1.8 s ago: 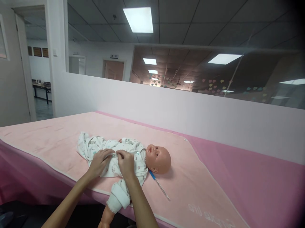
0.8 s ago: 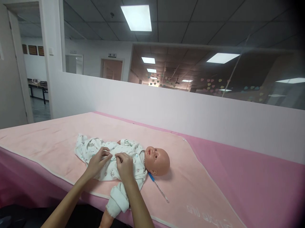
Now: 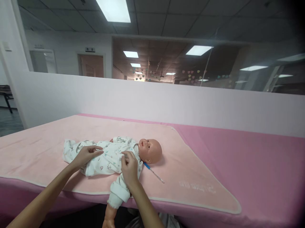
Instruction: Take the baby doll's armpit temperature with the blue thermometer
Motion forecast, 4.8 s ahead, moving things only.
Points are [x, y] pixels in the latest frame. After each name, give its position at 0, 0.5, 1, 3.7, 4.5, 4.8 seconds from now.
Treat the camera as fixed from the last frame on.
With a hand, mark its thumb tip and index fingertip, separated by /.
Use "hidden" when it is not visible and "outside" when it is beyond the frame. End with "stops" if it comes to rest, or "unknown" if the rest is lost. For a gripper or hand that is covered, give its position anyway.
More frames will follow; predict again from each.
blue-capped thermometer: [153, 172] [154, 174] [157, 159] [159, 176] stops
left hand: [104, 151]/[103, 149] [109, 144]/[101, 148] [92, 138]/[93, 140] [152, 146]/[154, 152] [130, 146]/[133, 149] [130, 147]/[132, 149]
right hand: [125, 157]/[121, 155] [163, 179]/[161, 179] [171, 149]/[172, 162] [171, 175]/[173, 178] [132, 149]/[130, 148] [132, 150]/[129, 151]

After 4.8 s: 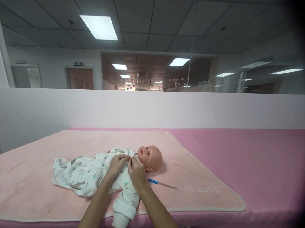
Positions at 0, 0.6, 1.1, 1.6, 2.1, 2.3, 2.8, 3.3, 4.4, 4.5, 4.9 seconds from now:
left hand: [129, 157]/[132, 159] [128, 155]/[131, 158] [128, 156]/[130, 158] [129, 156]/[132, 156] [126, 153]/[128, 154] [120, 153]/[122, 157] [118, 164]/[122, 162] [119, 167]/[122, 163] [120, 163]/[120, 162] [119, 162]/[120, 162] [118, 162]/[120, 160]
right hand: [131, 159]/[129, 161] [131, 158]/[127, 160] [131, 158]/[127, 159] [131, 157]/[128, 156] [133, 157]/[129, 156] [134, 157]/[130, 156] [135, 157]/[131, 156] [134, 157]/[131, 156] [124, 161]/[121, 159] stops

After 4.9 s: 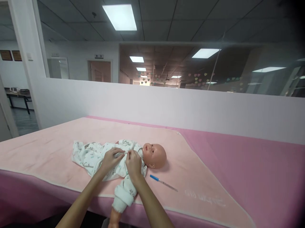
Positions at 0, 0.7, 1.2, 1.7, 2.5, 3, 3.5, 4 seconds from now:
left hand: [124, 154]/[126, 152] [117, 156]/[115, 154] [111, 153]/[113, 154] [112, 155]/[113, 155] [107, 156]/[107, 156] [136, 146]/[131, 150] [132, 139]/[132, 144] [127, 140]/[134, 136]
right hand: [130, 152]/[128, 153] [131, 151]/[129, 151] [130, 152]/[129, 151] [130, 152]/[129, 151] [152, 168]/[148, 169] [178, 185]/[175, 190] [137, 143]/[136, 144] [133, 141]/[135, 141]

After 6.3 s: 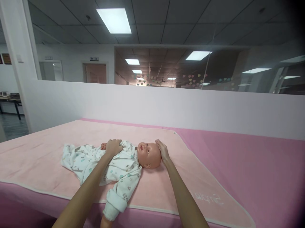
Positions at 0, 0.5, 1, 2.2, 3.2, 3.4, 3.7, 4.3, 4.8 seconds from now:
left hand: [120, 145]/[121, 144] [120, 145]/[120, 144] [120, 146]/[121, 144] [119, 138]/[119, 133] [123, 140]/[124, 140] [122, 139]/[124, 140] [122, 139]/[124, 141] [123, 142]/[125, 138] [124, 141]/[125, 139]
right hand: [156, 140]/[153, 142] [157, 142]/[154, 142] [158, 142]/[155, 142] [157, 140]/[153, 145] [158, 139]/[151, 145] [158, 138]/[154, 142] [130, 141]/[131, 144] [142, 132]/[140, 132] [143, 134]/[143, 133]

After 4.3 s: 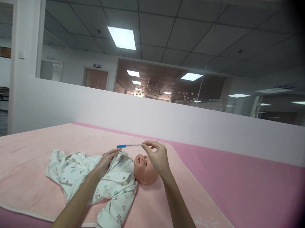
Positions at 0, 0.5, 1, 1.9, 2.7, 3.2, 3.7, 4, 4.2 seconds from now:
blue-capped thermometer: [131, 145] [130, 145] [149, 179] [156, 199] stops
left hand: [120, 152]/[121, 148] [121, 152]/[122, 150] [123, 156]/[124, 152] [125, 157]/[126, 155] [125, 165]/[128, 159] [125, 163]/[127, 161] [124, 161]/[126, 162] [124, 162]/[126, 158] [124, 162]/[126, 159]
right hand: [144, 144]/[141, 144] [148, 147]/[146, 146] [164, 180]/[163, 178] [127, 172]/[122, 169] [127, 165]/[123, 163] stops

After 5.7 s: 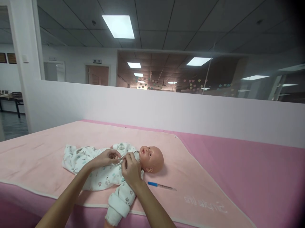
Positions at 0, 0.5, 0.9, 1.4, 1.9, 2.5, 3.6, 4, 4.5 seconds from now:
left hand: [120, 161]/[121, 160] [118, 159]/[121, 159] [117, 160]/[119, 160] [118, 163]/[120, 161] [115, 162]/[115, 163] [118, 161]/[118, 161] [116, 165]/[118, 158] [105, 166]/[108, 159] [108, 165]/[112, 161]
right hand: [125, 161]/[122, 161] [120, 161]/[119, 162] [120, 160]/[118, 160] [121, 160]/[120, 162] [126, 158]/[122, 160] [124, 162]/[122, 162] [130, 159]/[124, 154] [109, 161]/[107, 159] [111, 161]/[110, 162]

